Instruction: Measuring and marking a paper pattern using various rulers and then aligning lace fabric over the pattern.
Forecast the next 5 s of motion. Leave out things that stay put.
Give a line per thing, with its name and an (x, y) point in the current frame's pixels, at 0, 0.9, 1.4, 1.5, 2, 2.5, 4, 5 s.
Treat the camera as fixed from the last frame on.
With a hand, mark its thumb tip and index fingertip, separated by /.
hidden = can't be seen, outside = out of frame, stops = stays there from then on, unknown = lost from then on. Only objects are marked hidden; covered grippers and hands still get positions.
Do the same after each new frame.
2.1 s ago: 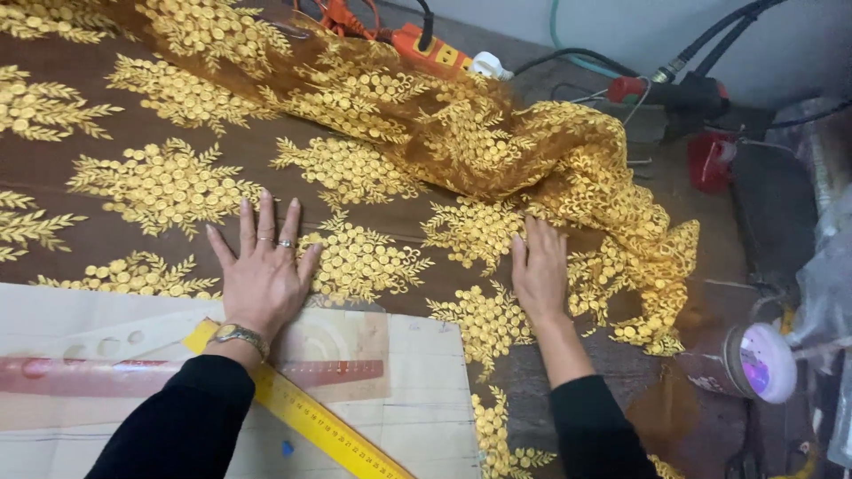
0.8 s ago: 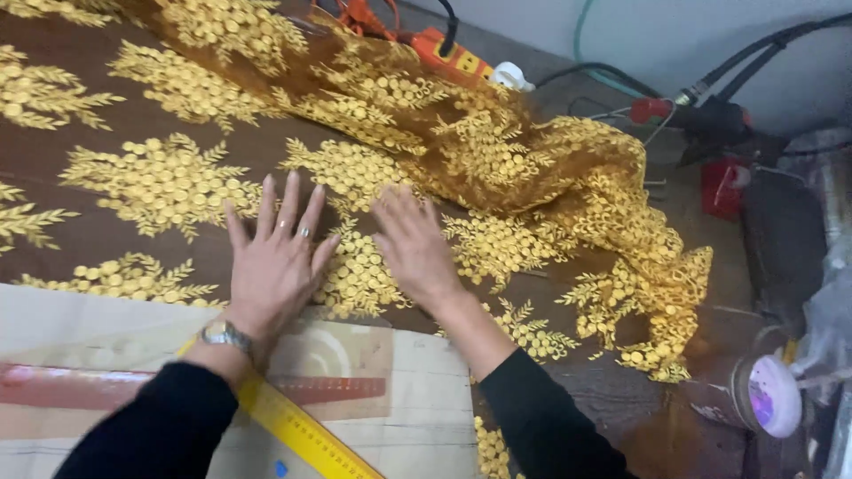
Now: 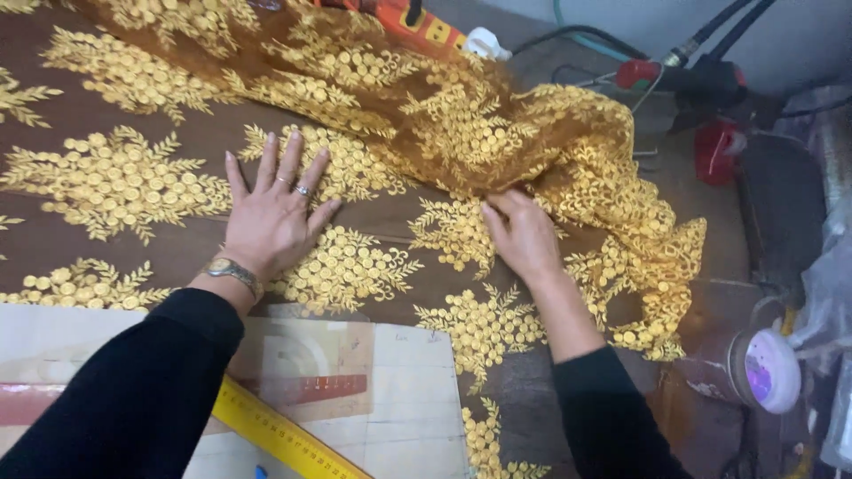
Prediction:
yellow straight ruler: (286, 436) (286, 436) (286, 436) (286, 436) (286, 436) (286, 436) outside (415, 364)
small blue tailor's chalk: (260, 471) (260, 471) (260, 471) (260, 471) (260, 471) (260, 471) (266, 461) (568, 276)
brown lace fabric with gold embroidery: (339, 180) (340, 179) (345, 182) (348, 180) (350, 176) (321, 188) stops
left hand: (342, 198)/(326, 153) (338, 201)/(325, 150) (342, 196)/(330, 151) (343, 196)/(329, 151) (346, 195)/(330, 151) (290, 247)/(254, 180) outside (424, 473)/(409, 453)
right hand: (479, 213)/(481, 204) (456, 122)/(471, 77) (394, 236)/(397, 196) (425, 228)/(432, 192) (511, 233)/(512, 208) (425, 463)/(432, 453) (263, 457)/(282, 455) (564, 280)/(559, 264)

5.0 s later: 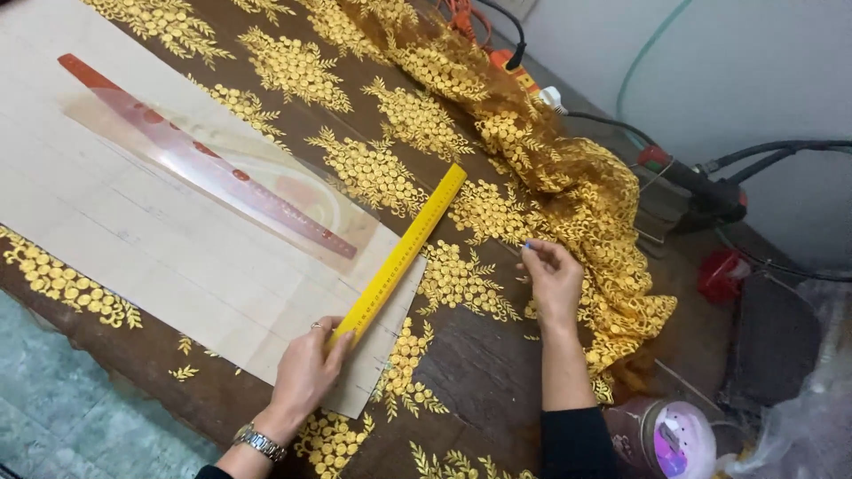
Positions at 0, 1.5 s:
small blue tailor's chalk: (527, 245) (486, 167)
left hand: (351, 335)/(348, 326) (369, 328)/(361, 324)
right hand: (525, 253)/(527, 243) (487, 173)/(486, 169)

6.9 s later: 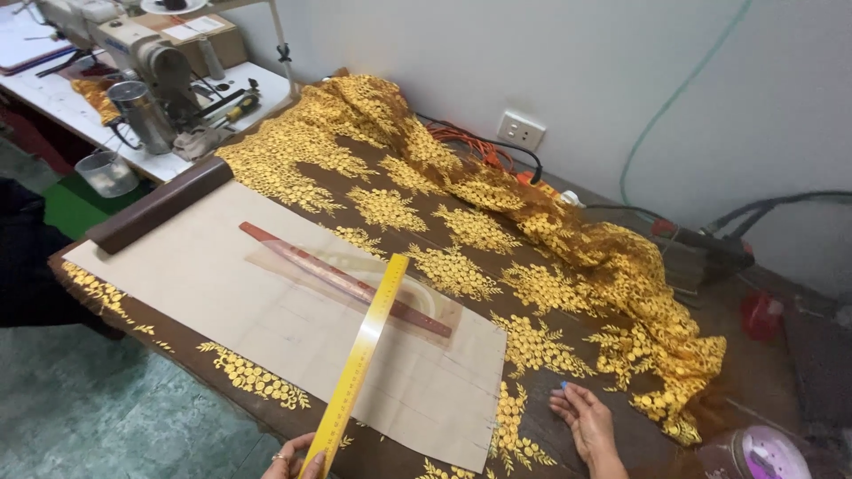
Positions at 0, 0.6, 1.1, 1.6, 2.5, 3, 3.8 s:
yellow straight ruler: (354, 370) (348, 375) (338, 380) (299, 383) (174, 410) (205, 351) (247, 268)
small blue tailor's chalk: (563, 386) (566, 384) (560, 376) (553, 367) (401, 368) (343, 316) (258, 250)
left hand: (326, 453)/(318, 441) (324, 446)/(320, 441) (313, 450)/(312, 442) (275, 462)/(274, 451) outside unknown

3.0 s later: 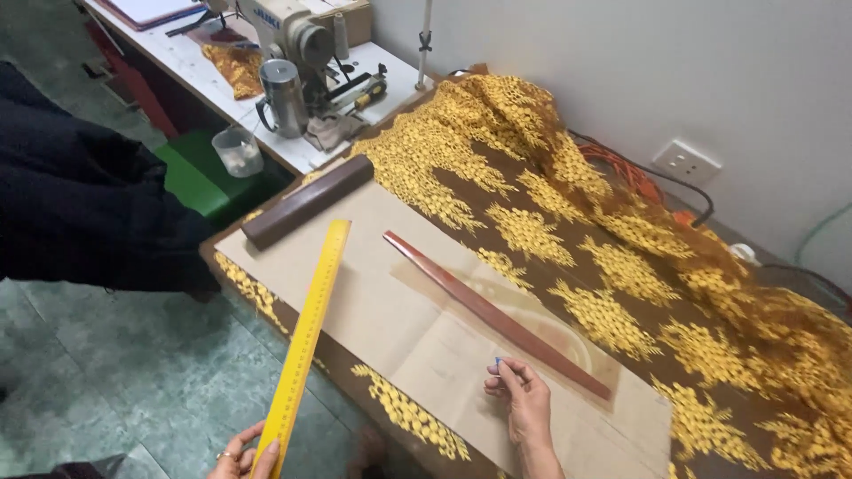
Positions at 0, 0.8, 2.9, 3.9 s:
yellow straight ruler: (365, 381) (409, 295) (311, 166) (308, 165)
small blue tailor's chalk: (498, 359) (425, 278) (382, 278) (386, 288)
right hand: (501, 366)/(501, 365) (424, 282)/(424, 276) (384, 279)/(382, 279) (388, 292)/(388, 290)

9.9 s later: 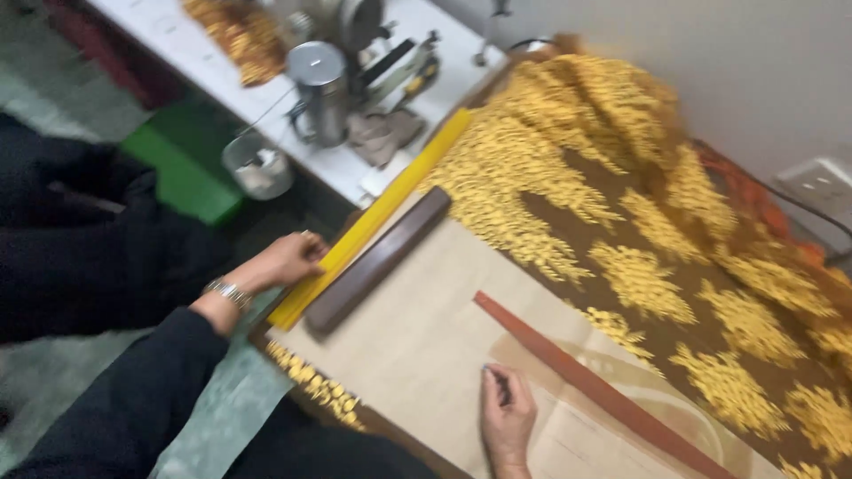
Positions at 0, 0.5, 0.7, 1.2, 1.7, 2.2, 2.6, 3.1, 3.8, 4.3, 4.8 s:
yellow straight ruler: (373, 217) (374, 220) (374, 219) (365, 230) (364, 231) (362, 233) (361, 231) (361, 222) (360, 229) (382, 213) hidden
brown lace fabric with gold embroidery: (666, 259) (666, 259) (666, 259) (666, 259) (666, 259) (666, 259) (666, 259) (666, 259) (666, 259) (666, 259) (600, 205)
left hand: (324, 272)/(325, 257) (324, 272)/(331, 266) (326, 274)/(332, 267) (322, 275)/(327, 267) (320, 274)/(325, 269) (320, 273)/(325, 271) (316, 274)/(321, 268) (308, 275)/(313, 266) (312, 276)/(318, 269) (305, 260)/(309, 254) unknown
right hand: (489, 375)/(487, 372) (491, 378)/(487, 375) (491, 378)/(488, 376) (487, 377)/(486, 375) (484, 374)/(482, 372) (485, 373)/(482, 374) (485, 373)/(482, 374) (486, 373)/(482, 374) (484, 370)/(482, 373) (655, 186)/(655, 188) (653, 76)/(670, 87)

